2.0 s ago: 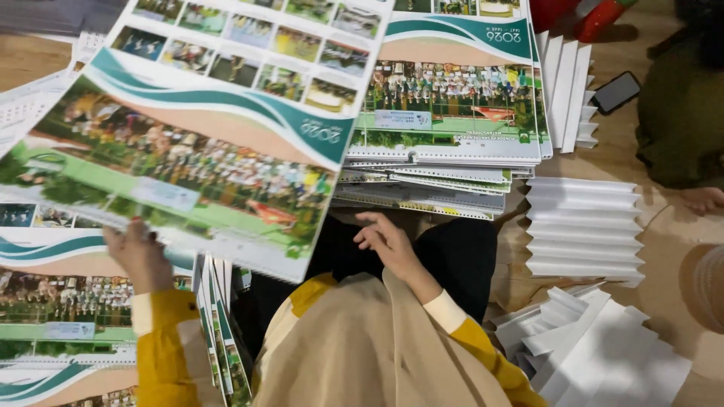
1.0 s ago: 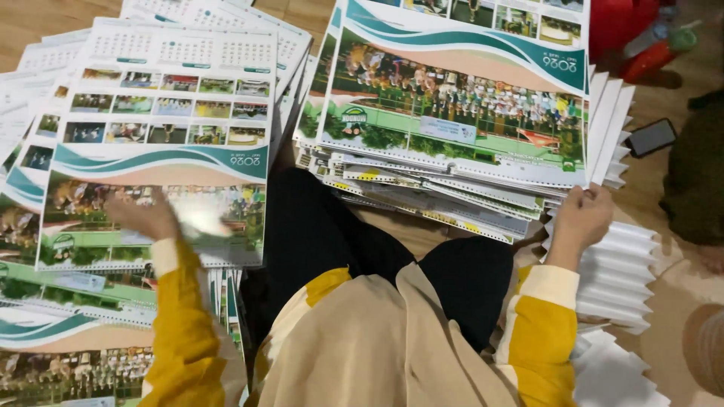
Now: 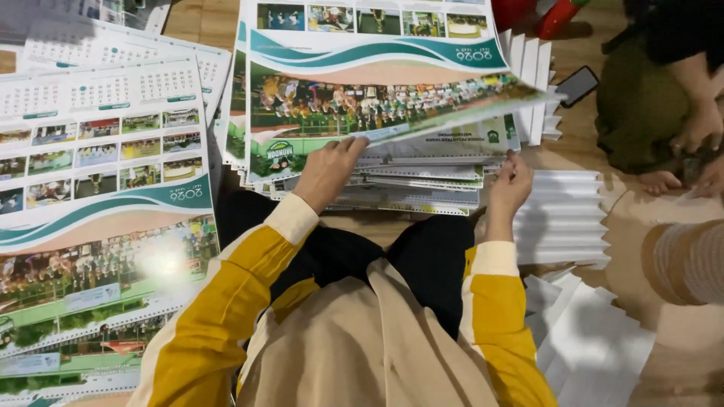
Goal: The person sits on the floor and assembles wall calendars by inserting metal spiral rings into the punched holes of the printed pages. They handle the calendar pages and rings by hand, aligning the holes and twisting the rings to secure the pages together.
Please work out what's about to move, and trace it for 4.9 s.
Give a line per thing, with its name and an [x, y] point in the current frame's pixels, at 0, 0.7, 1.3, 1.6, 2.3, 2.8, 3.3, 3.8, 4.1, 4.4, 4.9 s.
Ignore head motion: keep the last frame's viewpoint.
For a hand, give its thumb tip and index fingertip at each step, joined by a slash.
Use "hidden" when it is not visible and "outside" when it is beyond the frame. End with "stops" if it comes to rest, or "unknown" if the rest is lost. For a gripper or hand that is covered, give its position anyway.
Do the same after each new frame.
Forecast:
2026 wall calendar with green photo cover: [379, 62] [385, 65] [385, 61] [387, 60] [386, 55] [379, 49] [317, 77] stops
brown cardboard sheet: hidden hidden hidden hidden hidden hidden outside outside outside [431, 113] [545, 114]
left hand: [349, 158]/[363, 145] [364, 161]/[382, 137] [355, 150]/[371, 135] [353, 153]/[378, 132] [352, 148]/[407, 135] [367, 163]/[388, 158] outside outside [94, 201]/[91, 199] [388, 210]/[384, 176] [369, 192]/[380, 176]
right hand: [508, 163]/[514, 158] [487, 139]/[485, 140] [514, 161]/[509, 167] [518, 147]/[526, 147] [425, 161]/[433, 149] [428, 165]/[432, 156] [433, 192]/[433, 194] [428, 199]/[427, 196] [386, 206]/[373, 197] [471, 198]/[475, 188] [552, 193]/[557, 191]

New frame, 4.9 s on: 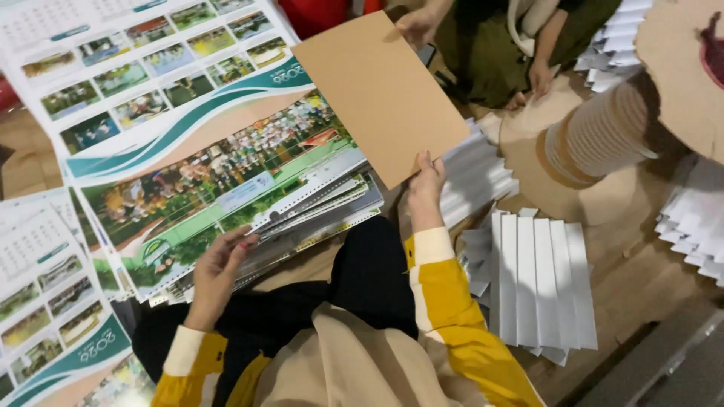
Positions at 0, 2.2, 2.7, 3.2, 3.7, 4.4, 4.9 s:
right hand: [426, 154]/[430, 150] [172, 385]/[165, 390] [387, 47]/[384, 48] [372, 122]/[368, 127] [306, 210]/[299, 213] [322, 197]/[314, 200] [331, 201]/[322, 202]

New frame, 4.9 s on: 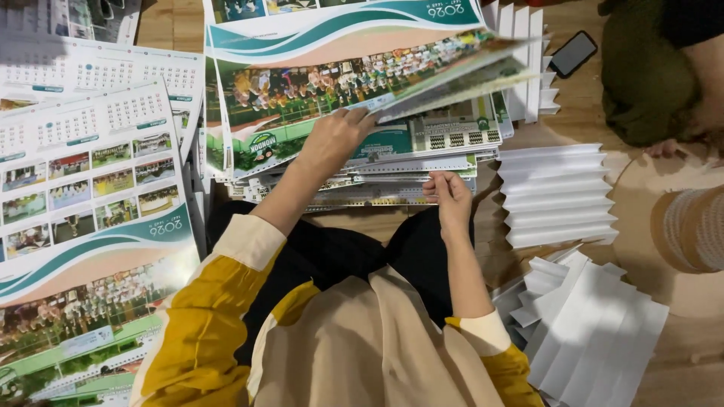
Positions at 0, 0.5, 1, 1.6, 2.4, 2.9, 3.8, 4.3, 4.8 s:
2026 wall calendar with green photo cover: [351, 51] [360, 51] [357, 52] [357, 49] [354, 54] [355, 53] [357, 45] [359, 8] [343, 166]
left hand: [359, 132]/[375, 120] [361, 137]/[375, 133] [362, 144]/[375, 139] [380, 150]/[376, 136] [361, 123]/[400, 104] [371, 124]/[393, 116] [382, 146]/[384, 133] [369, 106]/[379, 100] [392, 319]/[412, 312]
right hand: [440, 178]/[430, 175] [499, 151]/[502, 141] [499, 149]/[502, 141] [474, 118]/[502, 106] [496, 145]/[500, 136] [496, 145]/[500, 136] [488, 128]/[503, 117] [523, 122]/[482, 112] [512, 207]/[482, 195]

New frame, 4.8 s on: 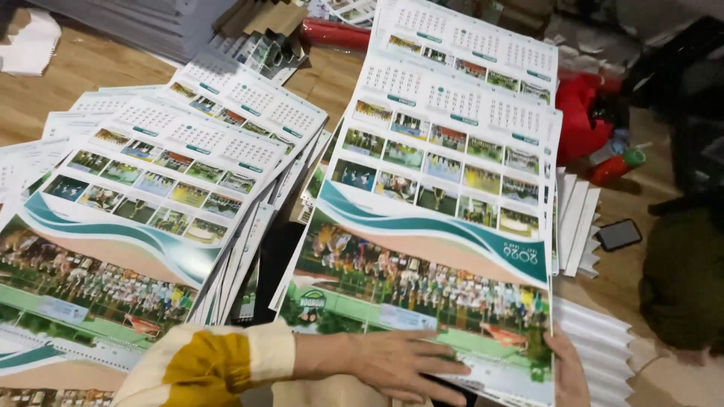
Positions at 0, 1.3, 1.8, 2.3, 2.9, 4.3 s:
2026 wall calendar with green photo cover: [436, 232] [541, 107] [493, 119] [438, 179] [451, 176] [455, 182]
left hand: [428, 375]/[457, 371] [405, 121]/[394, 116] [372, 140]/[361, 116] [346, 177]/[330, 153] [312, 215]/[309, 189] [324, 242]/[318, 214]
right hand: [548, 331]/[521, 310] [704, 186]/[696, 188] [563, 237]/[597, 243] [517, 246]/[541, 237] [531, 316]/[537, 303] [552, 313]/[568, 306]

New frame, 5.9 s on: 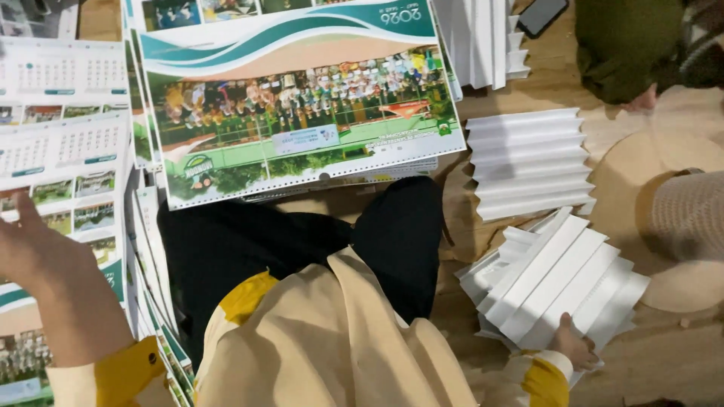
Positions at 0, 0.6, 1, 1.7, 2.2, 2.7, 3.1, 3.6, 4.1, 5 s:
2026 wall calendar with green photo cover: [296, 62] [296, 62] [296, 62] [296, 62] [296, 62] [296, 62] [281, 78] [284, 80] [282, 79] [283, 72]
white metal spiral binding wire: hidden hidden [422, 192] [362, 207] [384, 195] [390, 181] stops
left hand: outside [19, 195]/[11, 199] [325, 244]/[334, 198] [335, 217]/[338, 206] [365, 202]/[369, 197] [357, 184]/[361, 194] [354, 183]/[359, 194] [356, 184]/[358, 196] [358, 183]/[362, 196] [358, 180]/[348, 191]
right hand: [568, 316]/[587, 342] [603, 336]/[602, 335] [448, 204]/[445, 206] [426, 193]/[441, 183] [445, 182]/[440, 181] [446, 164]/[442, 174] [443, 160]/[441, 168] stops

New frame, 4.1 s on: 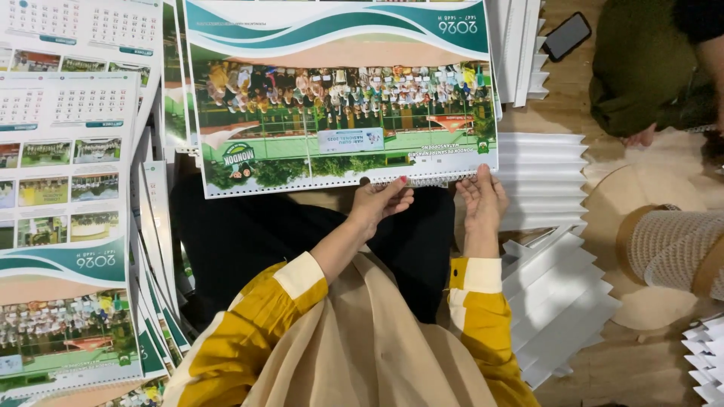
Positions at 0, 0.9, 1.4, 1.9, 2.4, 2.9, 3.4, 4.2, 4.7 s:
left hand: [405, 177]/[403, 190] [402, 174]/[386, 183] [401, 173]/[386, 183] [403, 171]/[387, 181] [401, 172]/[386, 183] [403, 172]/[388, 181] [402, 172]/[386, 185] [399, 179]/[388, 186] [392, 175]/[374, 179]
right hand: [482, 166]/[478, 174] [479, 164]/[473, 175] [476, 165]/[472, 176] [480, 167]/[477, 175] [484, 170]/[480, 177] [475, 165]/[471, 174] [471, 165]/[471, 173] [457, 172]/[463, 175] [427, 172]/[437, 182]

